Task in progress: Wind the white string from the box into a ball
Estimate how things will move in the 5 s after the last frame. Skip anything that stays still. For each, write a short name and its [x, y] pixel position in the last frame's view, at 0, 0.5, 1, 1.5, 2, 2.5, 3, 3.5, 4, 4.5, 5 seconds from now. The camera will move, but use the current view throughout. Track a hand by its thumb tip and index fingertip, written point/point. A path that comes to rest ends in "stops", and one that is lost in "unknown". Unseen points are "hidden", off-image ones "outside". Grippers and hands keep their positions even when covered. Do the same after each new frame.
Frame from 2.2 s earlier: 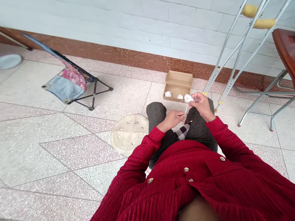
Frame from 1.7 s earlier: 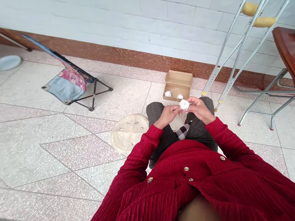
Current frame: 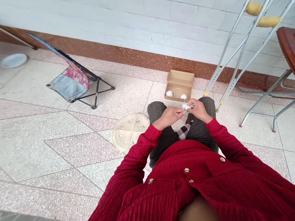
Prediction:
white string ball: [186, 107] [187, 102] [183, 112] [188, 99] [182, 112] [186, 100] [181, 113] [186, 106] [185, 109] [187, 109] [191, 100]
left hand: [184, 113]/[181, 119] [184, 110]/[182, 118] [182, 107]/[182, 110] [184, 114]/[181, 121] [182, 106]/[180, 111] [185, 112]/[183, 119] [180, 105]/[179, 109] [184, 108]/[183, 114] [183, 109]/[182, 113] [184, 110]/[183, 117] [185, 118]/[181, 125]
right hand: [187, 110]/[188, 106] [186, 105]/[189, 99] [184, 117]/[183, 108] [186, 104]/[188, 98] [182, 116]/[182, 111] [185, 105]/[188, 102] [182, 117]/[183, 113] [186, 109]/[187, 105] [186, 112]/[183, 107] [187, 112]/[187, 107] [190, 103]/[193, 101]

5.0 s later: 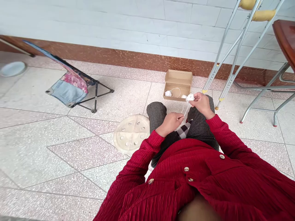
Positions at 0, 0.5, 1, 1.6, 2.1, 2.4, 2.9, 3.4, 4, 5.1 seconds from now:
white string ball: [190, 98] [182, 110] [189, 96] [183, 110] [183, 107] [181, 110] [185, 98] [181, 118] [183, 115] [178, 119]
left hand: [184, 117]/[181, 124] [179, 103]/[179, 108] [183, 115]/[181, 122] [180, 107]/[180, 114] [179, 108]/[178, 113] [179, 103]/[178, 109] [185, 113]/[182, 121] [179, 110]/[178, 117] [179, 115]/[177, 123] [177, 111]/[176, 117]
right hand: [188, 102]/[192, 99] [182, 116]/[183, 109] [186, 101]/[188, 94] [184, 113]/[183, 106] [181, 111]/[183, 104] [182, 114]/[180, 107] [185, 103]/[185, 97] [183, 121]/[180, 115] [185, 119]/[183, 115] [180, 121]/[178, 117]

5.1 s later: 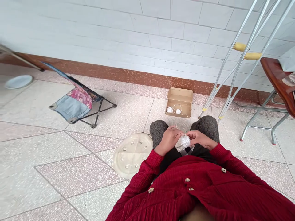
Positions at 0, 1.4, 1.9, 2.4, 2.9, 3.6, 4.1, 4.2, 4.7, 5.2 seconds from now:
white string ball: [185, 141] [195, 110] [190, 136] [193, 120] [191, 130] [186, 131] [188, 126] [189, 123] [187, 128] [194, 110]
left hand: [184, 133]/[182, 139] [189, 132]/[189, 138] [187, 127]/[187, 130] [189, 133]/[188, 140] [188, 131]/[188, 138] [186, 126]/[185, 130] [184, 123]/[185, 128] [185, 125]/[185, 132] [185, 125]/[183, 130] [189, 129]/[188, 137]
right hand: [187, 144]/[184, 139] [194, 115]/[195, 108] [193, 139]/[188, 132] [194, 125]/[193, 120] [193, 132]/[191, 129] [188, 134]/[185, 128] [191, 130]/[185, 120] [191, 125]/[186, 117] [189, 131]/[186, 125] [194, 115]/[196, 110]

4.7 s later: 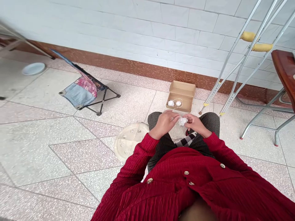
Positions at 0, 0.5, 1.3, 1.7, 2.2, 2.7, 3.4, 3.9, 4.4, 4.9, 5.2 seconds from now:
white string ball: [183, 122] [190, 103] [189, 106] [183, 121] [187, 109] [182, 118] [189, 112] [190, 116] [181, 126] [194, 104] [184, 120]
left hand: [180, 117]/[179, 123] [185, 122]/[183, 129] [185, 122]/[183, 129] [180, 116]/[180, 121] [183, 116]/[181, 124] [181, 116]/[181, 119] [183, 123]/[181, 128] [183, 119]/[181, 126] [181, 120]/[180, 125] [184, 124]/[181, 130] [182, 120]/[180, 125]
right hand: [184, 125]/[182, 118] [190, 108]/[193, 103] [188, 110]/[191, 106] [184, 125]/[184, 119] [188, 114]/[186, 105] [184, 122]/[184, 115] [188, 118]/[188, 111] [191, 119]/[188, 113] [183, 129]/[182, 122] [193, 109]/[197, 104] [184, 123]/[185, 117]

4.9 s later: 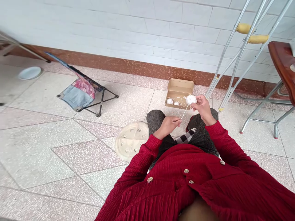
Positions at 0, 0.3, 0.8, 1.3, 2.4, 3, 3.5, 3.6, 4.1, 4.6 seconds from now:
white string ball: [191, 99] [182, 116] [180, 110] [182, 109] [180, 121] [185, 95] [178, 115] [177, 116] [186, 102] [181, 114]
left hand: [181, 120]/[179, 127] [179, 116]/[177, 121] [176, 110]/[176, 116] [179, 115]/[178, 120] [177, 115]/[175, 121] [183, 114]/[181, 122] [176, 108]/[176, 112] [177, 108]/[176, 113] [181, 120]/[179, 127] [176, 113]/[176, 119]
right hand: [189, 104]/[194, 100] [182, 120]/[183, 114] [181, 114]/[180, 104] [180, 112]/[183, 107] [182, 125]/[181, 117] [183, 101]/[187, 94] [178, 121]/[178, 112] [178, 122]/[178, 113] [184, 107]/[187, 100] [182, 118]/[182, 108]

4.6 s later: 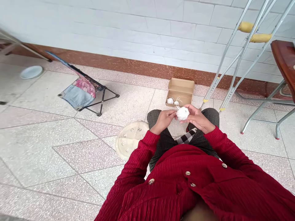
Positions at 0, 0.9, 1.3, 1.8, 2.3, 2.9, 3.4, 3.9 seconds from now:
white string ball: [183, 114] [182, 118] [185, 110] [190, 97] [202, 84] [187, 90] [181, 110] [190, 93]
left hand: [177, 113]/[177, 119] [178, 113]/[178, 118] [178, 112]/[177, 120] [181, 115]/[180, 123] [176, 110]/[178, 113] [188, 105]/[188, 113] [179, 106]/[178, 111] [186, 110]/[184, 117]
right hand: [184, 119]/[183, 108] [183, 122]/[181, 114] [187, 112]/[186, 105] [190, 98]/[191, 93] [203, 88]/[202, 79] [186, 94]/[189, 87] [182, 112]/[182, 105] [187, 97]/[192, 92]

